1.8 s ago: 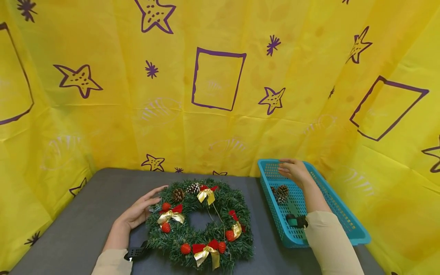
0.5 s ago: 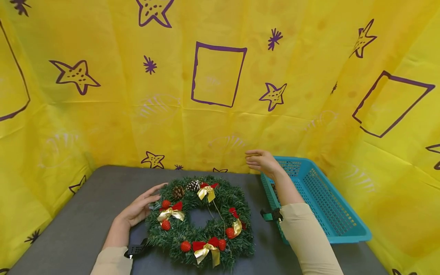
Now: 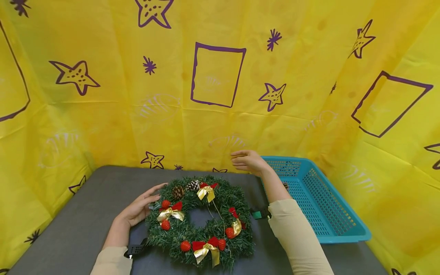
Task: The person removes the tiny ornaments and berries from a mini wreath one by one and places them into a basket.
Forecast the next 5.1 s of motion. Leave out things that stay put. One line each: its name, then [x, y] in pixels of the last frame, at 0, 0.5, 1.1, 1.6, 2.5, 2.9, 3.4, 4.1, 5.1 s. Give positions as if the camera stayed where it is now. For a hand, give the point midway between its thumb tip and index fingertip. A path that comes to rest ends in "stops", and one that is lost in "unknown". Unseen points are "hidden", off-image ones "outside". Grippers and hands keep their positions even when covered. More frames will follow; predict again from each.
right hand: [231, 158] [209, 163] [195, 172] [191, 179] [192, 184] [193, 183] [192, 180] [195, 180] [199, 180]

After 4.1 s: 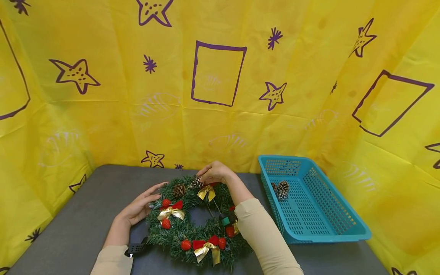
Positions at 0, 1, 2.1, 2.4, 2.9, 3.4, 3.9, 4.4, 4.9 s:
white-tipped pine cone: [197, 183] [200, 184] [223, 171] [233, 171] [247, 170] [258, 170] [269, 171] [279, 174] [291, 175]
right hand: [195, 179] [199, 180] [222, 168] [232, 167] [248, 165] [260, 166] [272, 167] [283, 171] [292, 172]

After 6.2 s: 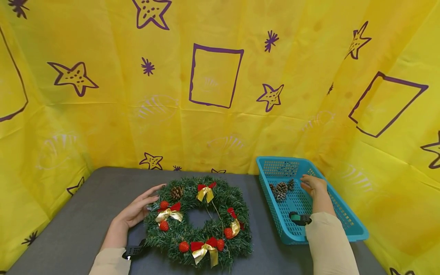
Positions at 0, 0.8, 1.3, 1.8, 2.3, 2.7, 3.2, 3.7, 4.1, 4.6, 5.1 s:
right hand: [303, 178] [299, 171] [291, 161] [278, 153] [262, 151] [248, 152] [228, 157] [206, 160] [194, 167] [182, 177] [176, 187]

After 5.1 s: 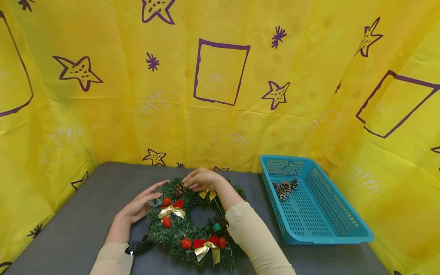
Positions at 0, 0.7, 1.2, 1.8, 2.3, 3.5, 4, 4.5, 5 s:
brown pine cone: [179, 189] [179, 191] [179, 189] [182, 184] [186, 180] [206, 166] [217, 163] [231, 160] [248, 159]
right hand: [179, 185] [176, 190] [176, 188] [181, 181] [185, 177] [209, 162] [217, 160] [232, 157] [249, 154]

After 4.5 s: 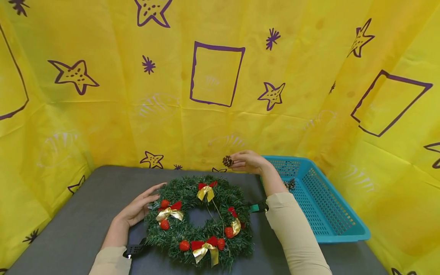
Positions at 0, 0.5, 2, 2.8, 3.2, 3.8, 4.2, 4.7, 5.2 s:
brown pine cone: [228, 161] [245, 159] [291, 173] [297, 180] [300, 184] [304, 207] stops
right hand: [229, 158] [246, 155] [293, 172] [298, 180] [302, 183] [302, 180] [300, 178] [301, 173] [297, 168]

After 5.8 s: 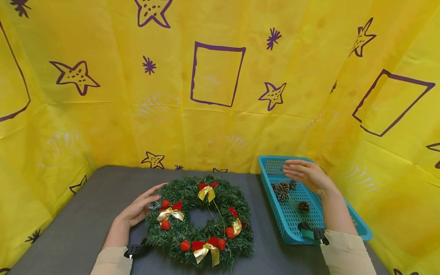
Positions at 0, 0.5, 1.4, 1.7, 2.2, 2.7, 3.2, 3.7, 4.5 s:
right hand: [288, 165] [284, 174] [265, 191] [254, 198] [238, 209] [229, 222] [227, 231] stops

